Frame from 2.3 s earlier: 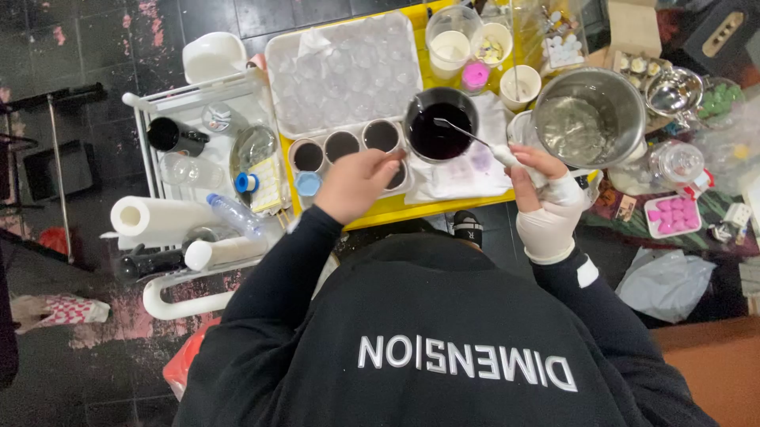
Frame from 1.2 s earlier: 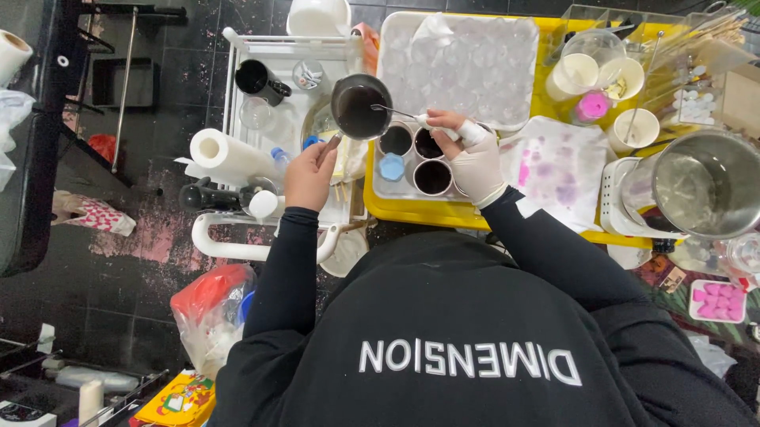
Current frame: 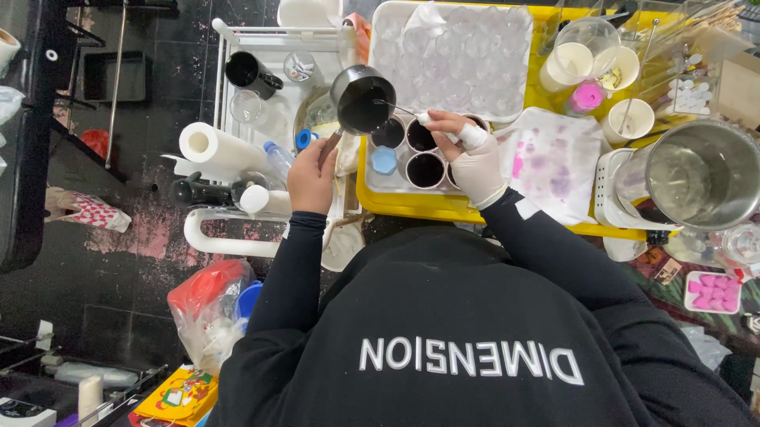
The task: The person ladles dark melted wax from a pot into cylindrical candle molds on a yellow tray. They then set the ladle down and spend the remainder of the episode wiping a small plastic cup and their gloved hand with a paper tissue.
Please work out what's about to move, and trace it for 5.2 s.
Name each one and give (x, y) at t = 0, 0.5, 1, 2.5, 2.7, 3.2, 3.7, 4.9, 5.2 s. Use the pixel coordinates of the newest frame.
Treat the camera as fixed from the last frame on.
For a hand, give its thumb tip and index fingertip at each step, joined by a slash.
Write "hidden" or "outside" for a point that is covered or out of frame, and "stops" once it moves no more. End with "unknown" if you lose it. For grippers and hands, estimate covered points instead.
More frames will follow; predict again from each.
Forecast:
small steel ladle pot with wooden handle: (362, 100) (364, 95) (365, 92) (372, 99) (373, 97) (367, 81) (367, 88) (429, 136) (432, 139)
metal stirring spoon with white handle: (423, 116) (426, 115) (428, 114) (431, 119) (430, 120) (439, 104) (440, 113) (475, 159) (469, 165)
left hand: (333, 151)/(325, 141) (333, 150)/(323, 138) (333, 149)/(324, 136) (336, 155)/(331, 138) (337, 153)/(332, 137) (332, 139)/(324, 127) (337, 141)/(329, 131) (379, 183)/(380, 164) (379, 184)/(381, 164)
right hand: (435, 137)/(430, 127) (439, 138)/(436, 129) (443, 138)/(440, 131) (445, 140)/(441, 136) (445, 144)/(441, 139) (457, 128)/(455, 118) (457, 130)/(455, 121) (488, 188)/(481, 183) (496, 199)/(473, 191)

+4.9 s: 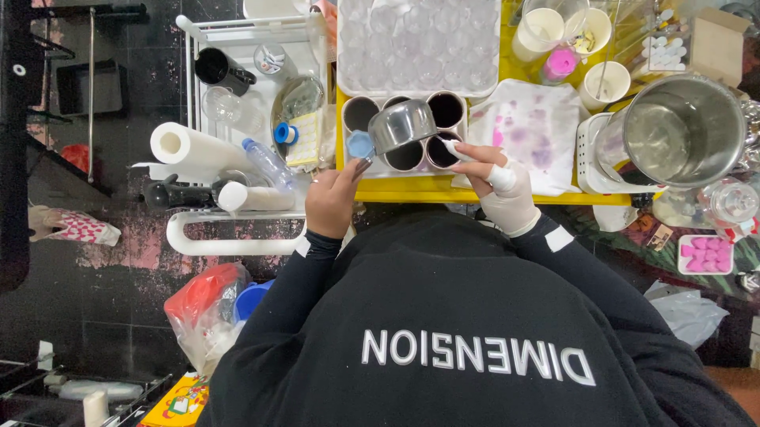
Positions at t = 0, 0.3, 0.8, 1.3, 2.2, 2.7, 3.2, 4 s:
metal stirring spoon with white handle: (449, 145) (444, 151) (453, 160) (453, 151) (452, 159) (459, 154) (463, 153) (465, 154)
right hand: (465, 172)/(457, 168) (474, 182)/(449, 177) (475, 183)/(461, 181) (472, 179)/(459, 175) (466, 175)/(462, 168) (476, 163)/(473, 150) (486, 153)/(485, 143) (489, 152)/(487, 143)

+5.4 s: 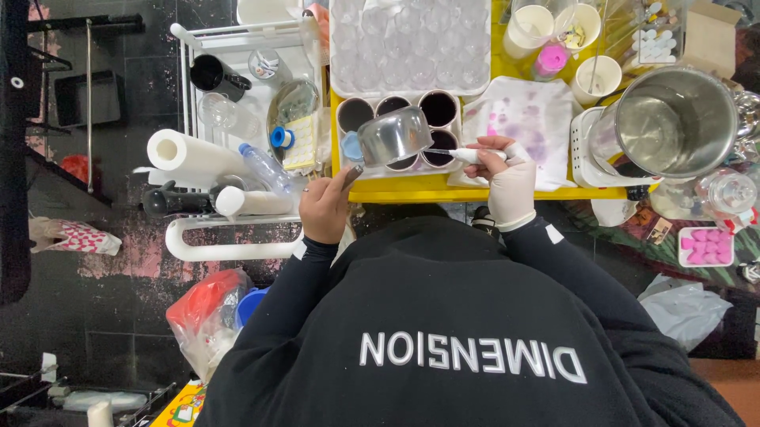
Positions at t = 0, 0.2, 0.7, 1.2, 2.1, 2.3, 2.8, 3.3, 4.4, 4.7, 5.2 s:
small steel ladle pot with wooden handle: (394, 135) (396, 136) (397, 134) (398, 134) (402, 139) (401, 138) (401, 140) (401, 140) (377, 121) (379, 124) (387, 131)
right hand: (483, 151)/(481, 141) (484, 150)/(482, 141) (486, 152)/(483, 141) (472, 172)/(468, 166) (482, 152)/(482, 144) (484, 152)/(482, 144) (484, 152)/(482, 146) (486, 152)/(484, 145) (464, 174)/(460, 169) (476, 151)/(474, 143) (473, 149)/(471, 141)

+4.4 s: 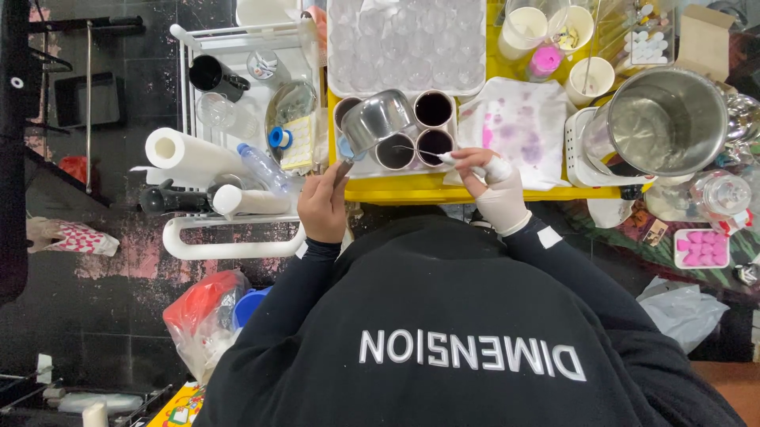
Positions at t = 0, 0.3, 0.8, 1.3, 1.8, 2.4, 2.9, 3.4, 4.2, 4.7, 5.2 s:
small steel ladle pot with wooden handle: (378, 120) (379, 122) (387, 130) (383, 125) (384, 100) (661, 123) (662, 114) (663, 107) (667, 111) (677, 108) (682, 101)
metal stirring spoon with white handle: (444, 157) (453, 149) (451, 149) (453, 152) (501, 144) outside (758, 106) (725, 84) (684, 79) (687, 72) (687, 72)
left hand: (343, 179)/(338, 162) (344, 180)/(337, 165) (345, 184)/(341, 166) (346, 181)/(340, 164) (354, 165)/(351, 157) (568, 146)/(561, 139) (587, 118)/(572, 112) (594, 116)/(577, 115) (610, 116)/(580, 119) (609, 106)/(591, 107) (569, 90)/(560, 86)
right hand: (464, 172)/(460, 168) (476, 150)/(474, 142) (472, 148)/(471, 140) (475, 151)/(473, 141) (538, 149)/(542, 138) outside outside (737, 64)/(759, 36) (688, 67)/(696, 36) outside (650, 184)/(638, 185)

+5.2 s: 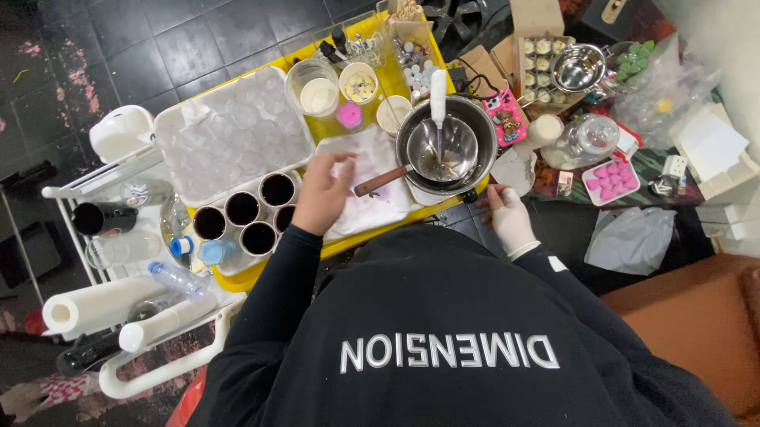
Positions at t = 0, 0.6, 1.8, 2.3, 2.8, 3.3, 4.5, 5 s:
white paper tissue: (195, 113) (195, 113) (195, 113) (195, 113) (210, 107) (189, 119) (298, 230) (274, 254)
left hand: (352, 164)/(351, 159) (326, 186)/(330, 182) (305, 218)/(305, 211) (226, 161)/(222, 154) (205, 113)/(216, 108) (150, 106)/(139, 93) (293, 246)/(263, 184) (179, 254)/(239, 193)
right hand: (489, 190)/(485, 191) (467, 197)/(477, 193) (479, 192)/(494, 193) (468, 202)/(480, 208) (404, 254)/(409, 255) (377, 251)/(382, 247) (297, 222)/(285, 204) (304, 268)/(260, 281)

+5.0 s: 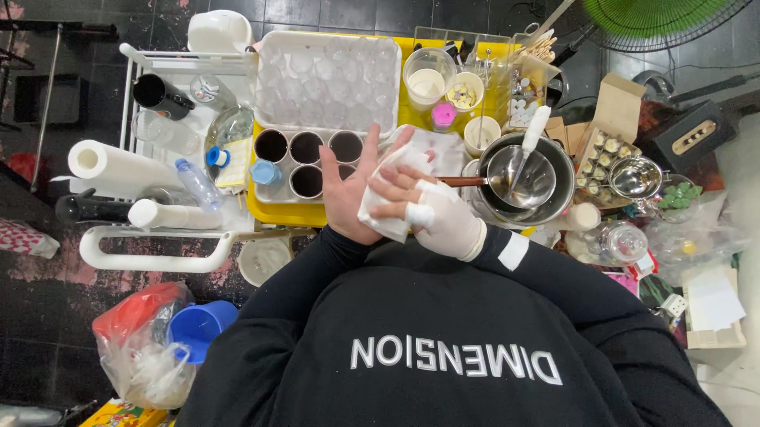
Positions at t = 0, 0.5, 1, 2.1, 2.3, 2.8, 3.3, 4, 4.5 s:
white paper tissue: (391, 190) (447, 234) (424, 171) (137, 283) (141, 301) (70, 287) (152, 161) (391, 126) (395, 135)
white spray bottle: (170, 216) (170, 216) (170, 216) (157, 215) (163, 214) (118, 200) (298, 187) (402, 181) (403, 185)
left hand: (312, 146)/(379, 121) (336, 141)/(405, 123) (414, 179)/(415, 166) (130, 292)/(131, 290) (132, 307)/(122, 297) (83, 295)/(39, 286) (161, 195)/(109, 136) (371, 160)/(392, 99) (365, 171)/(394, 113)
right hand: (411, 215)/(375, 207) (456, 235)/(434, 239) (418, 173)/(423, 156) (176, 237)/(140, 194) (169, 228)/(142, 198) (99, 220)/(86, 178) (254, 214)/(258, 139) (384, 194)/(396, 135) (393, 202)/(398, 153)

